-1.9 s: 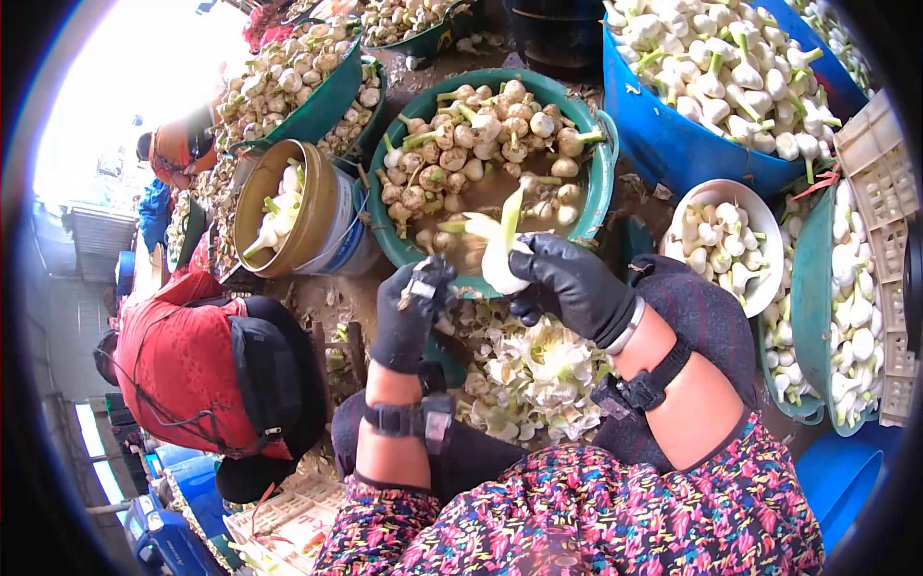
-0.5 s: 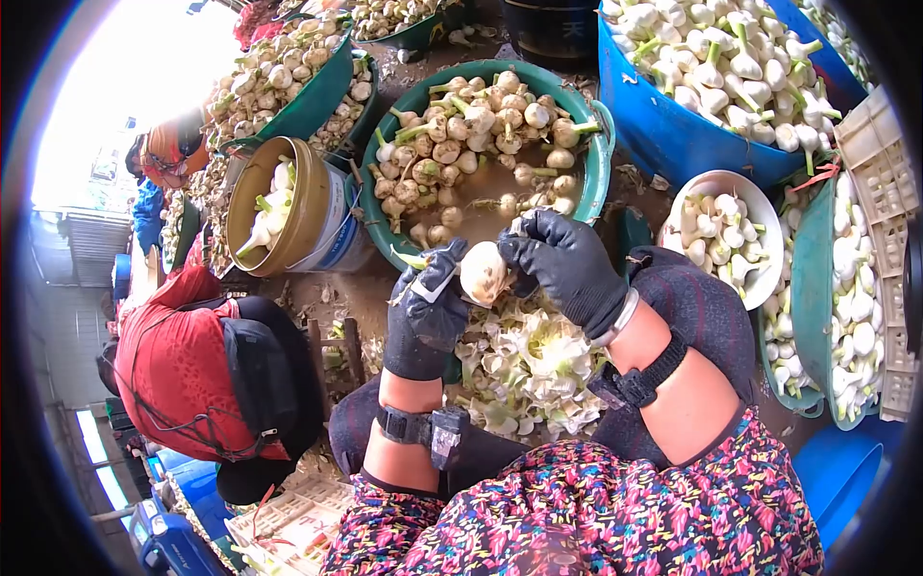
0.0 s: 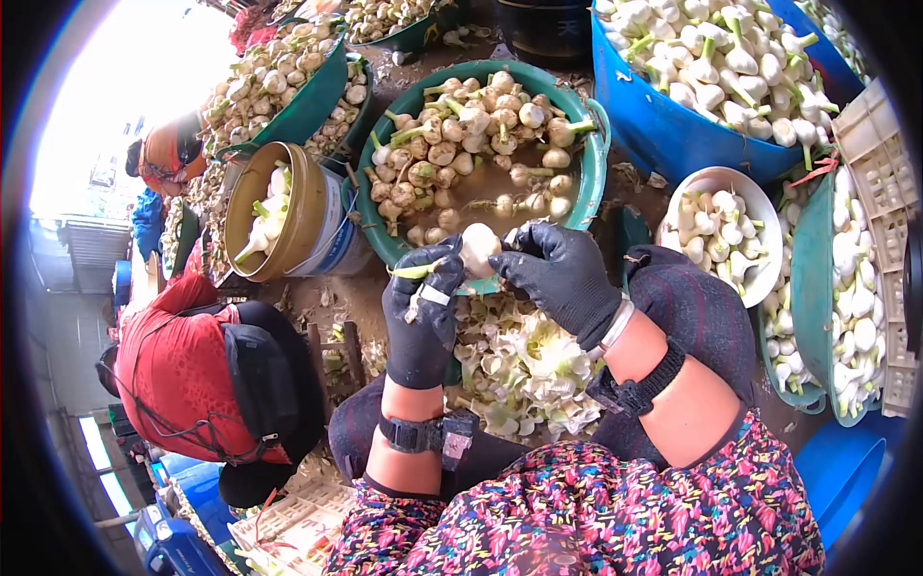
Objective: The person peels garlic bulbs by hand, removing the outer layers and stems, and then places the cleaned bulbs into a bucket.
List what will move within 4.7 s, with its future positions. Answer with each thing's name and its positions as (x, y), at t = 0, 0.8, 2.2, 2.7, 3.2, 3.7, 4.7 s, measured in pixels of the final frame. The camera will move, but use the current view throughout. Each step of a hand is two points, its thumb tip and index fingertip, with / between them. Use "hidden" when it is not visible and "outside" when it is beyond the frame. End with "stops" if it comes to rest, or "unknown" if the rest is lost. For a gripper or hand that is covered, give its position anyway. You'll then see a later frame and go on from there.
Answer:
garlic bulb with green stem: (480, 249) (266, 205) hidden hidden hidden hidden hidden
garlic bulb with green stem: hidden hidden (485, 261) (494, 256) (499, 271) (508, 266) (500, 282)
left hand: (456, 269)/(455, 252) (280, 231)/(296, 214) (449, 257)/(455, 236) (456, 261)/(465, 238) (463, 280)/(464, 256) (472, 289)/(477, 263) (459, 280)/(458, 255)
right hand: (503, 256)/(508, 259) (517, 326)/(514, 322) (481, 290)/(478, 231) (500, 252)/(492, 227) (508, 244)/(492, 238) (490, 257)/(499, 249) (499, 272)/(482, 237)

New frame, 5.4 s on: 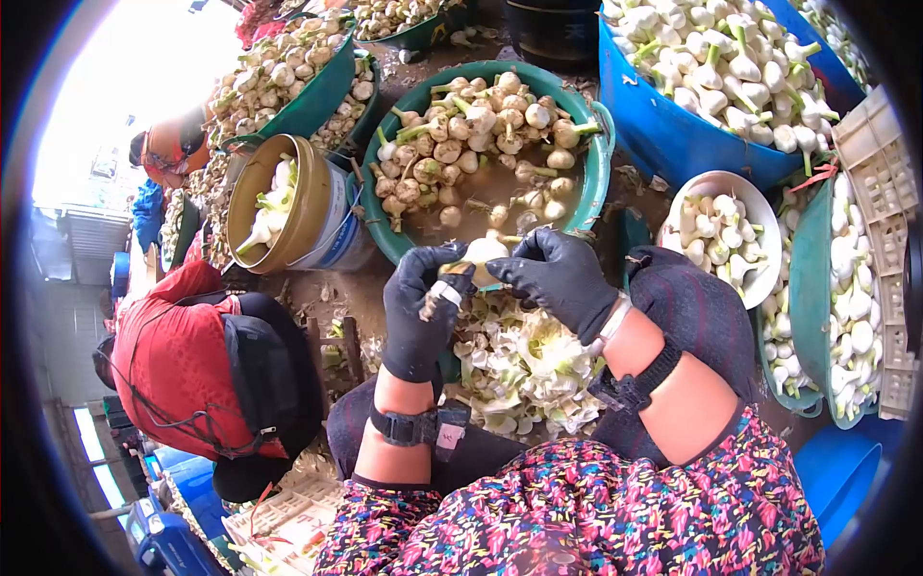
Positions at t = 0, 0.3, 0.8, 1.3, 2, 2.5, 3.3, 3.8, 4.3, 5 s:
garlic bulb with green stem: (485, 259) (494, 251) (432, 235) hidden hidden hidden hidden hidden hidden hidden
garlic bulb with green stem: hidden hidden (495, 236) (495, 236) (502, 236) (508, 239) (520, 264) (509, 260) (472, 239) hidden
left hand: (465, 270)/(458, 255) (502, 300)/(503, 280) (373, 258)/(384, 236) (481, 308)/(480, 301) (505, 234)/(506, 228) (476, 239)/(485, 235) (484, 265)/(487, 251) (477, 262)/(476, 236) (447, 229)/(462, 219) (524, 208)/(520, 178)
right hand: (497, 267)/(517, 272) (513, 258)/(527, 269) (546, 236)/(547, 246) (539, 237)/(544, 246) (549, 216)/(546, 194) (507, 251)/(504, 221) (527, 229)/(507, 250) (526, 223)/(503, 237) (528, 346)/(527, 335) (521, 296)/(518, 276)

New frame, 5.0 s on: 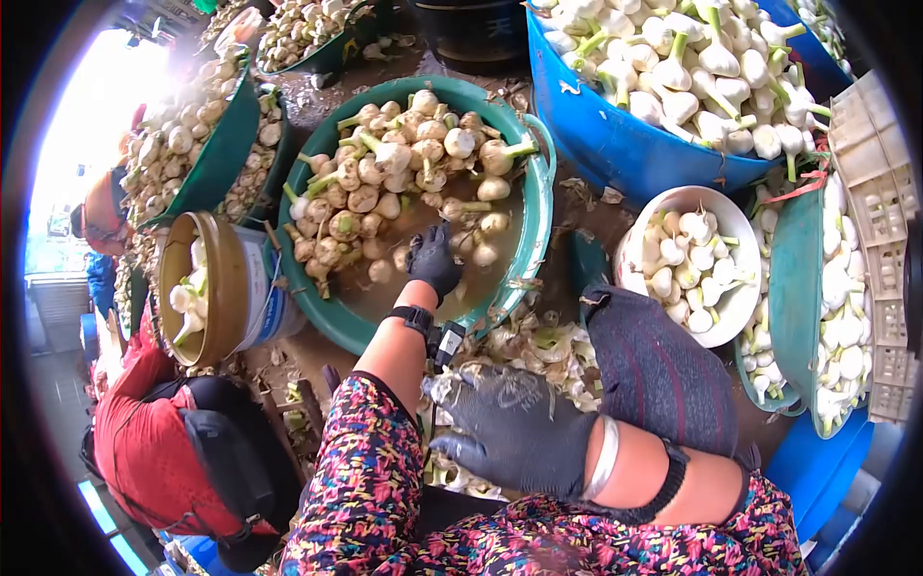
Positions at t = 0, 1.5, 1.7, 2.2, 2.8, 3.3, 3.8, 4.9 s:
garlic bulb with green stem: hidden (443, 373) (442, 387) (436, 403) (399, 358) (389, 328) hidden hidden
garlic bulb with green stem: hidden hidden hidden hidden hidden hidden (441, 297) (424, 397)
left hand: (457, 258)/(448, 222) (401, 393)/(410, 355) (401, 400)/(402, 361) (402, 413)/(400, 373) (374, 373)/(381, 347) (381, 344)/(397, 325) (446, 301)/(439, 283) (379, 400)/(384, 369)
right hand: (447, 439)/(442, 404) (432, 384)/(433, 341) (443, 370)/(435, 355) (431, 362)/(415, 382) (482, 458)/(471, 447) (462, 435)/(454, 424) (468, 455)/(458, 444) (412, 443)/(414, 355)

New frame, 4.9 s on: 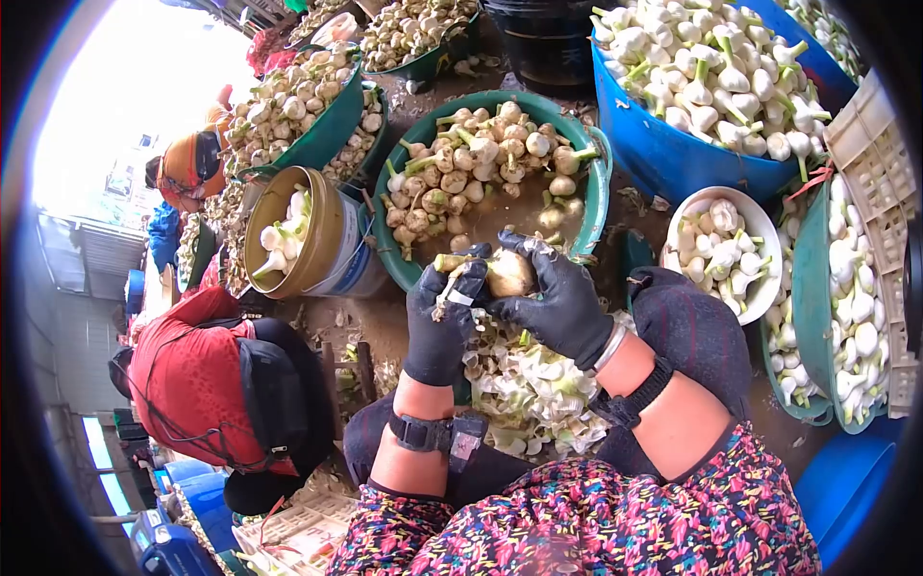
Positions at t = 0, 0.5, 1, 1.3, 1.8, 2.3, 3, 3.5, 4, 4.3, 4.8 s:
garlic bulb with green stem: (508, 272) (507, 271) (489, 328) (495, 275) (499, 311) (478, 357) (464, 282) (272, 220) hidden hidden hidden
garlic bulb with thick green stem: hidden hidden (496, 266) (496, 266) (496, 266) (496, 266) (496, 266) (496, 266) (508, 272) (514, 257) (504, 269)
left hand: (475, 270)/(481, 253) (476, 281)/(479, 266) (466, 297)/(475, 275) (467, 294)/(472, 274) (461, 300)/(468, 281) (469, 293)/(468, 274) (438, 289)/(451, 279) (287, 257)/(298, 244) (507, 270)/(497, 260) (502, 248)/(506, 249) (468, 273)/(473, 267)
right hand: (492, 308)/(507, 238) (500, 293)/(505, 242) (497, 303)/(489, 324) (505, 273)/(511, 268) (496, 301)/(488, 307) (482, 358)/(475, 354) (512, 289)/(500, 284) (498, 325)/(522, 335) (513, 330)/(519, 324) (508, 296)/(518, 264) (498, 288)/(501, 238)

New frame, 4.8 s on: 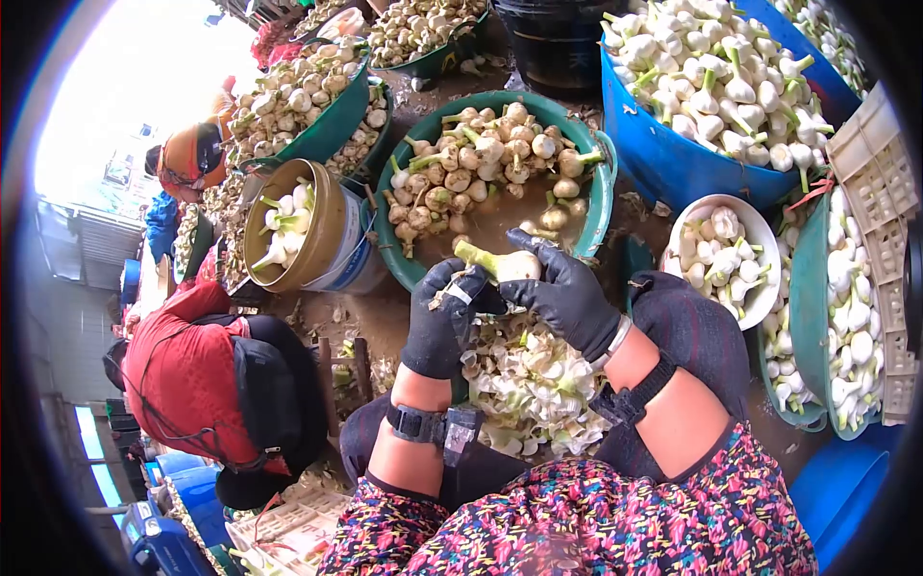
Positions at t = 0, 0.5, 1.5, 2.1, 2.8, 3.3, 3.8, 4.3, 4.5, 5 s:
garlic bulb with thick green stem: (515, 268) (514, 281) (521, 281) (523, 277) (521, 278) (485, 281) (450, 273) hidden hidden hidden
garlic bulb with green stem: (528, 229) (528, 229) (528, 229) (528, 229) (528, 229) (528, 229) (528, 229) (528, 229) (537, 241) (533, 256)
left hand: (477, 271)/(482, 265) (481, 286)/(487, 273) (497, 299)/(492, 263) (488, 296)/(492, 274) (479, 288)/(478, 262) (455, 295)/(452, 263) (406, 277)/(423, 258) (470, 284)/(479, 262) (526, 261)/(532, 232) (520, 251)/(525, 248)
right hand: (507, 287)/(510, 238) (519, 271)/(513, 246) (525, 261)/(504, 261) (525, 278)/(514, 263) (538, 246)/(513, 254) (495, 293)/(498, 241) (503, 379)/(504, 368) (504, 361)/(507, 358) (521, 339)/(501, 331) (522, 290)/(527, 256)

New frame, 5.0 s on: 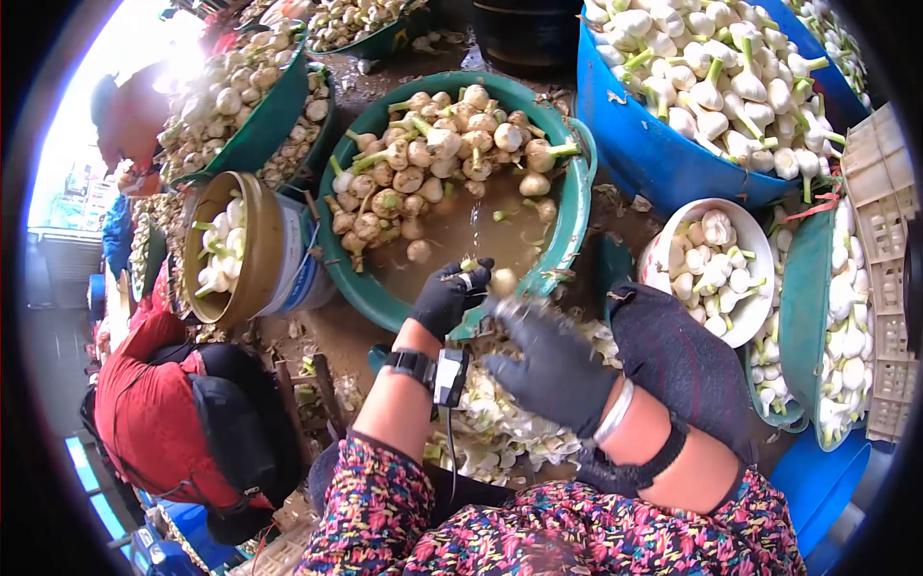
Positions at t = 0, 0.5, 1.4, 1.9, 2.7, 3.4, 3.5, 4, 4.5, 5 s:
garlic bulb with green stem: (500, 282) (490, 416) (494, 428) (497, 425) (479, 422) (465, 480) (457, 482) (392, 447) (466, 432) (439, 435)
left hand: (484, 273)/(490, 266) (440, 334)/(448, 317) (440, 349)/(444, 320) (443, 345)/(447, 324) (446, 344)/(448, 325) (429, 377)/(419, 327) (434, 392)/(426, 345) (395, 360)/(394, 335) (423, 366)/(415, 334) (429, 347)/(422, 323)
right hand: (491, 356)/(495, 308) (474, 364)/(479, 287) (480, 341)/(474, 307) (505, 317)/(488, 308) (485, 327)/(475, 316) (473, 345)/(451, 374) (471, 338)/(448, 358) (487, 417)/(477, 388) (481, 362)/(468, 305) (483, 367)/(482, 352)

